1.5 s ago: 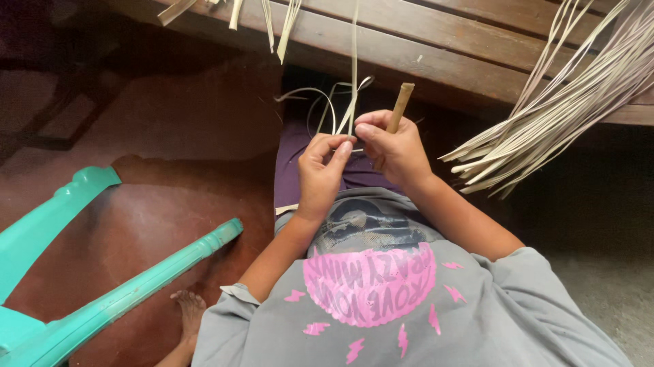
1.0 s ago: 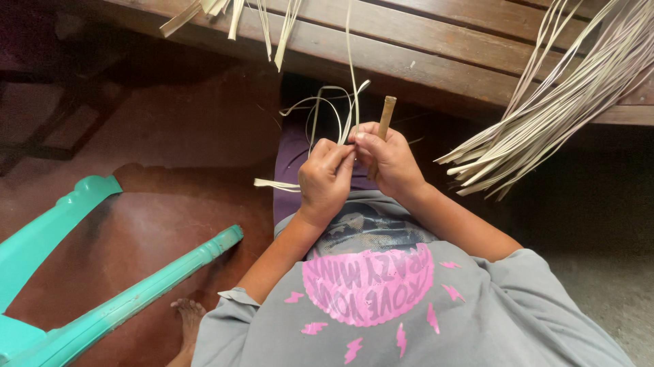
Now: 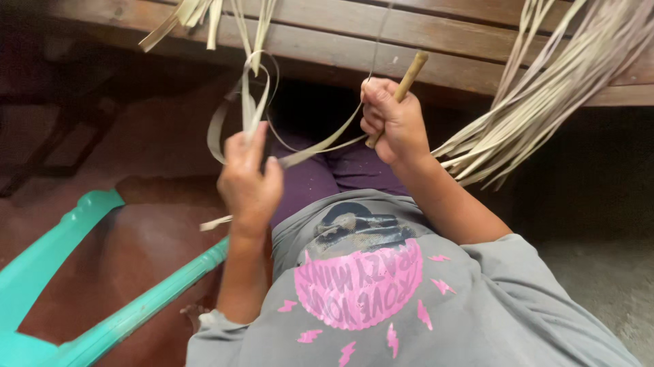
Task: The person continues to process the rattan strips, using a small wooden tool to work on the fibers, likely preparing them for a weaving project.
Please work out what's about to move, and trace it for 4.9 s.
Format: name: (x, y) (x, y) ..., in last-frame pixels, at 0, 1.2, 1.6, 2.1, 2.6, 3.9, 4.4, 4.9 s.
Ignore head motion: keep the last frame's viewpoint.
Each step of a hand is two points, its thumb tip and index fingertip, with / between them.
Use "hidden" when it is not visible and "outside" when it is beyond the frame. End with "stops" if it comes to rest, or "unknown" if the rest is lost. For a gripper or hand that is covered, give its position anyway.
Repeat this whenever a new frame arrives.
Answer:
small bamboo stick tool: (398, 99) (362, 132) (354, 140) (348, 151) (358, 143) (345, 166) (403, 129) (389, 121)
small bunch of pale split rattan strips: (255, 127) (310, 125) (297, 125) (283, 126) (305, 125) (266, 127) (331, 137) (320, 134)
left hand: (271, 160)/(263, 126) (338, 133)/(336, 125) (325, 133)/(324, 127) (310, 130)/(308, 127) (326, 131)/(324, 126) (287, 125)/(282, 130) (354, 157)/(355, 153) (340, 151)/(342, 150)
right hand: (365, 83)/(364, 96) (337, 138)/(338, 139) (329, 148)/(334, 152) (323, 161)/(328, 166) (333, 150)/(336, 154) (324, 177)/(328, 183) (368, 124)/(372, 127) (371, 119)/(362, 124)

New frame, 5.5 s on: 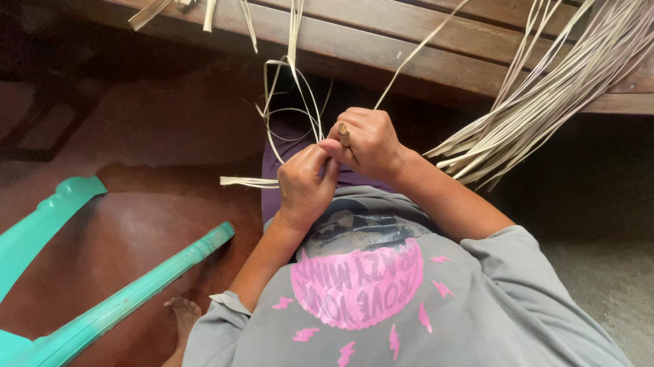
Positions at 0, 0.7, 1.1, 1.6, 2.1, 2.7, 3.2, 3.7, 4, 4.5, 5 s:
small bamboo stick tool: (345, 141) (334, 97) (373, 22) (360, 58) (345, 99) (327, 150) (331, 146) (336, 141) (324, 163) (299, 128) outside
small bunch of pale split rattan strips: (317, 133) (306, 142) (304, 158) (279, 182) (292, 158) (314, 158) (261, 150) (306, 147) (310, 165) (278, 148) (291, 157)
left hand: (336, 154)/(332, 164) (324, 160)/(326, 170) (318, 182)/(320, 192) (287, 211)/(291, 209) (286, 176)/(289, 178) (320, 165)/(320, 176) (277, 163)/(281, 167) (302, 153)/(307, 161) (318, 161)/(316, 164) (312, 160)/(315, 170) (300, 177)/(303, 186)
right hand: (322, 144)/(336, 145) (316, 96)/(343, 106) (353, 17)/(378, 39) unknown

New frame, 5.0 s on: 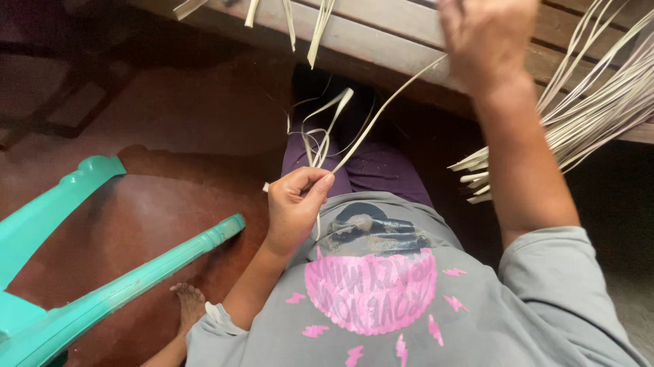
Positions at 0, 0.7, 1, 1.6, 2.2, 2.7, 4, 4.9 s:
small bamboo stick tool: (460, 10) (352, 91) (413, 69) (347, 82) (378, 164) (436, 108) (354, 145) (419, 12)
small bunch of pale split rattan strips: (322, 156) (325, 155) (307, 159) (304, 164) (323, 130) (331, 119) (336, 132) (320, 173)
left hand: (329, 177)/(331, 186) (331, 179)/(330, 192) (307, 174)/(317, 178) (318, 183)/(318, 193) (329, 150)/(343, 150) (349, 138)/(353, 130) (350, 167)/(346, 182) (326, 195)/(326, 208)
right hand: outside (340, 91)/(365, 107) (397, 46)/(394, 73) (332, 85)/(360, 101) (346, 159)/(367, 138) (406, 104)/(387, 111) (339, 146)/(360, 156) (403, 2)/(428, 26)

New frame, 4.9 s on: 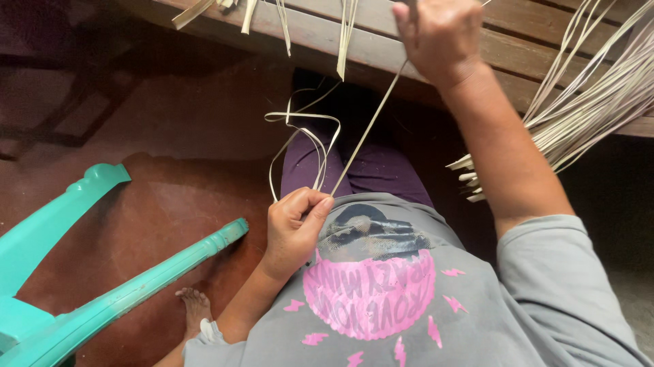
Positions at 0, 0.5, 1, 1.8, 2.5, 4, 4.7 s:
small bamboo stick tool: (413, 14) (383, 85) (354, 153) (347, 206) (464, 82) (547, 9) (390, 136)
small bunch of pale split rattan strips: (320, 178) (286, 172) (301, 142) (277, 137) (334, 129) (311, 152) (336, 149)
left hand: (327, 200)/(327, 213) (283, 191)/(290, 191) (329, 155)/(328, 147) (304, 129)/(301, 124) (358, 150)/(359, 146) (321, 168)/(322, 171) (354, 164)/(353, 161)
right hand: (397, 6)/(423, 28) (378, 60)/(404, 79) (326, 174)/(333, 169) (341, 219)/(348, 214) (426, 70)/(433, 85) (570, 2)/(516, 20) (362, 147)/(361, 144)

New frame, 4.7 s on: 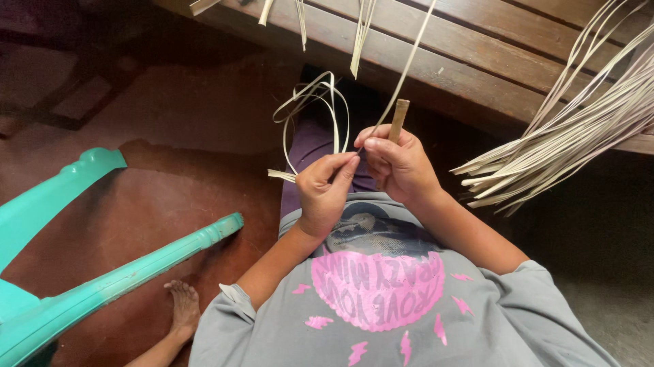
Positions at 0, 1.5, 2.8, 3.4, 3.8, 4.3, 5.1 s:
small bamboo stick tool: (394, 135) (421, 121) (439, 115) (477, 103) (582, 62) (389, 138) (349, 141)
small bunch of pale split rattan strips: (340, 143) (372, 116) (379, 137) (376, 152) (360, 169) (361, 143) (337, 137)
left hand: (357, 159)/(357, 156) (386, 134)/(388, 129) (394, 151)/(394, 159) (386, 172)/(386, 178) (368, 187)/(367, 193) (373, 164)/(373, 169) (347, 167)/(349, 171)
right hand: (366, 143)/(365, 140) (395, 112)/(394, 112) (419, 107)/(418, 107) (465, 89)/(464, 89) (563, 34)/(571, 49) (374, 135)/(388, 142) (333, 148)/(357, 152)

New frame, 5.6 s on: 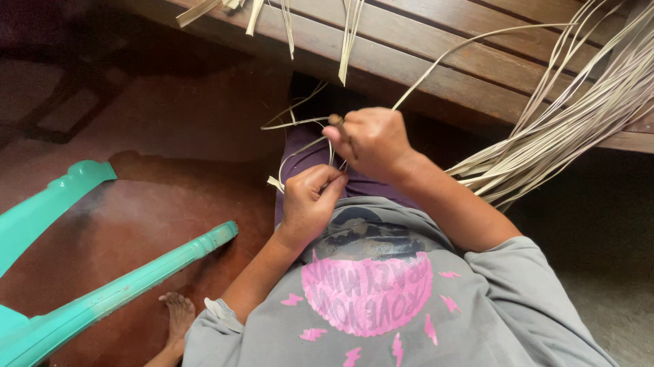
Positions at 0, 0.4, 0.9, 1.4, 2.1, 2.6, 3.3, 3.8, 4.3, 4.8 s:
small bamboo stick tool: (342, 135) (498, 14) (644, 8) (408, 184) (528, 32) (616, 17) (378, 170) (596, 28) (503, 72) (417, 112)
small bunch of pale split rattan strips: (328, 155) (333, 190) (261, 242) (332, 178) (343, 189) (303, 183) (329, 162) (298, 194) (172, 159) (375, 128)
left hand: (342, 179)/(342, 187) (337, 217)/(333, 231) (256, 283)/(256, 293) (342, 199)/(348, 203) (356, 218)/(349, 224) (296, 197)/(294, 200) (348, 173)/(352, 182) (300, 221)/(301, 230) (122, 190)/(64, 180) (327, 189)/(336, 183)
right hand: (328, 130)/(354, 144) outside/(471, 23) outside (374, 184)/(359, 181) (526, 11)/(501, 41) outside (355, 174)/(359, 159) (616, 1)/(563, 29) (573, 64)/(542, 63) (386, 104)/(384, 111)

